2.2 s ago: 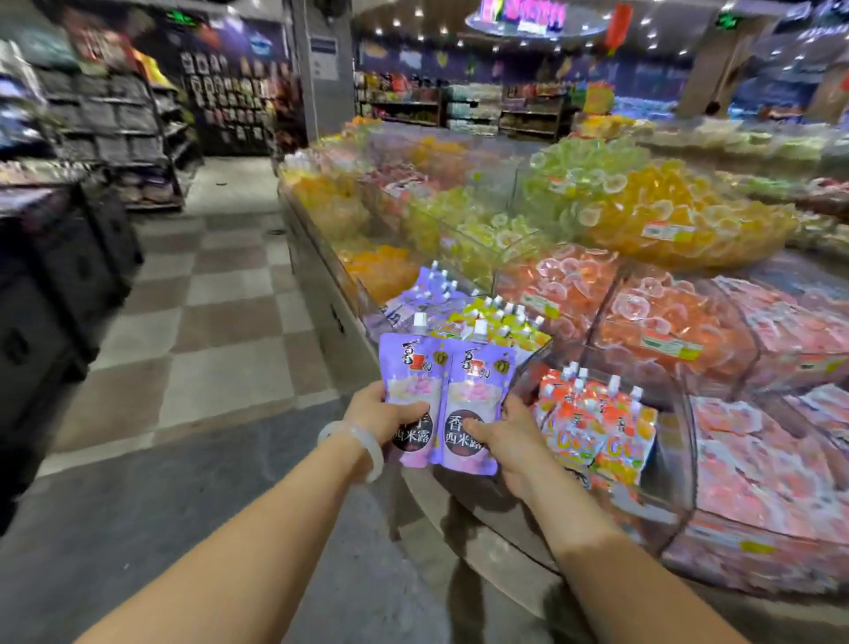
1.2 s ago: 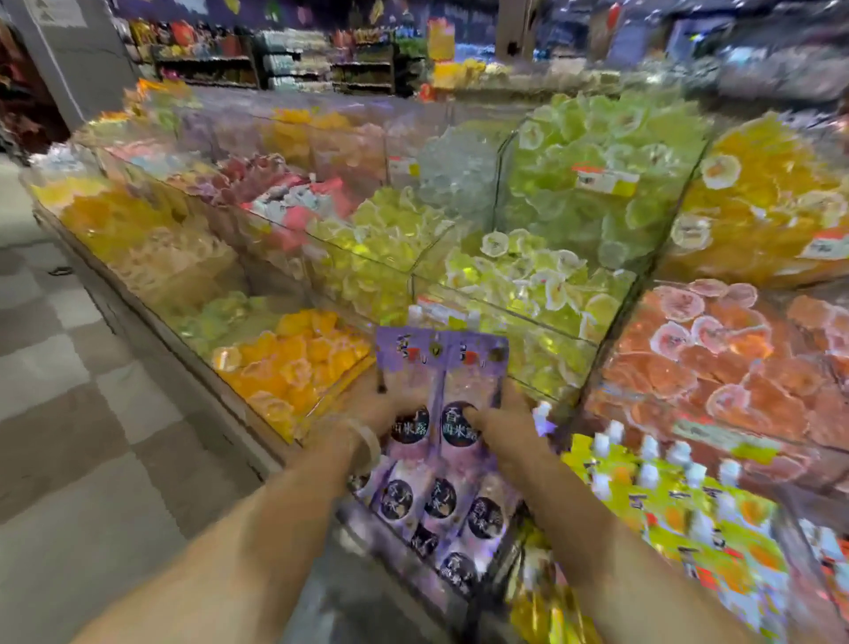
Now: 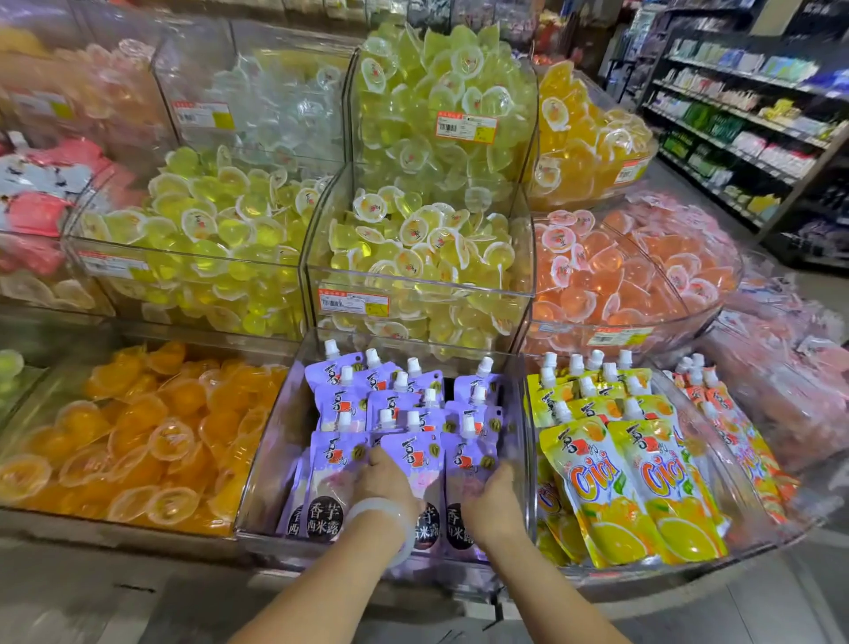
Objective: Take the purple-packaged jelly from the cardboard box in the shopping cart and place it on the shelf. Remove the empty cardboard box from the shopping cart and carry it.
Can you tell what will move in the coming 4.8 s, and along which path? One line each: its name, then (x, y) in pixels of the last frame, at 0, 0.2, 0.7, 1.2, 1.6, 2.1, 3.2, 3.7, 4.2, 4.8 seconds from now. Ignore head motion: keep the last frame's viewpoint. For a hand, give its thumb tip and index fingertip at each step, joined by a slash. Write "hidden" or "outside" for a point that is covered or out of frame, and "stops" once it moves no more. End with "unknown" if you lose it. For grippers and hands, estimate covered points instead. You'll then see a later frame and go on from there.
purple jelly pouch: (415, 483) (427, 485) (432, 491) (432, 491) (432, 491) hidden hidden hidden hidden hidden
left hand: (412, 496)/(366, 450) (398, 494)/(380, 434) (401, 505)/(407, 444) (428, 480)/(426, 406) (719, 511)/(716, 402) outside outside outside outside outside
right hand: (461, 482)/(489, 465) (456, 474)/(494, 425) (441, 482)/(481, 429) (447, 478)/(461, 418) (751, 517)/(774, 438) outside outside outside outside outside

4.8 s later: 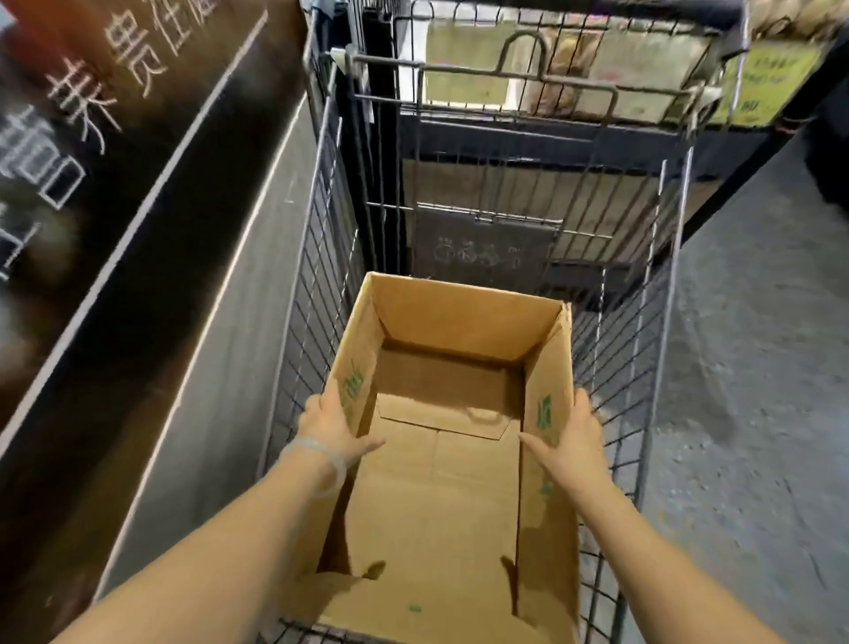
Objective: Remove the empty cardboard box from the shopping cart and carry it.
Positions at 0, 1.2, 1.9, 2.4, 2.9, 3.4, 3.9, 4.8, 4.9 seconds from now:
open cardboard box with green print: (444, 458) (472, 415) hidden hidden hidden hidden hidden hidden hidden
left hand: (384, 437)/(333, 374) (209, 336)/(207, 191) unknown
right hand: (517, 430)/(567, 392) (778, 415)/outside unknown

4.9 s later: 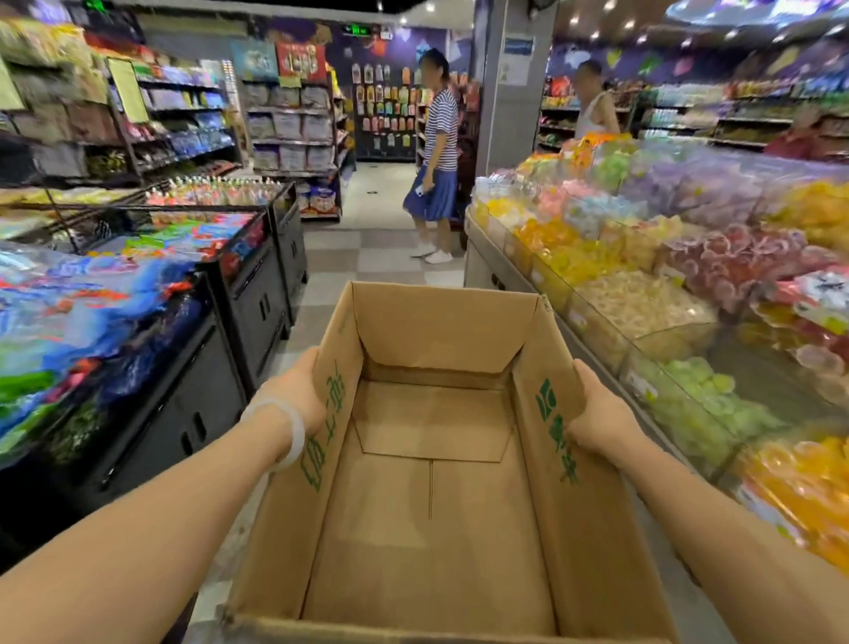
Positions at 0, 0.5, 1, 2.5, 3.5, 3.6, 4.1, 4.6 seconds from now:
open cardboard box with green print: (438, 462) (409, 300) (408, 240) (417, 190) (437, 202) (440, 207) (452, 239) (456, 253)
left hand: (310, 398)/(323, 346) (342, 268)/(346, 243) (364, 218)/(367, 202) (394, 180)/(393, 170) (423, 196)/(424, 193) (426, 201)/(427, 198) (438, 235)/(442, 231) (442, 250)/(445, 246)
right hand: (562, 418)/(575, 354) (478, 277)/(487, 244) (459, 224)/(466, 202) (440, 183)/(445, 175) (457, 203)/(463, 196) (460, 209)/(464, 205) (468, 245)/(476, 240) (468, 255)/(476, 256)

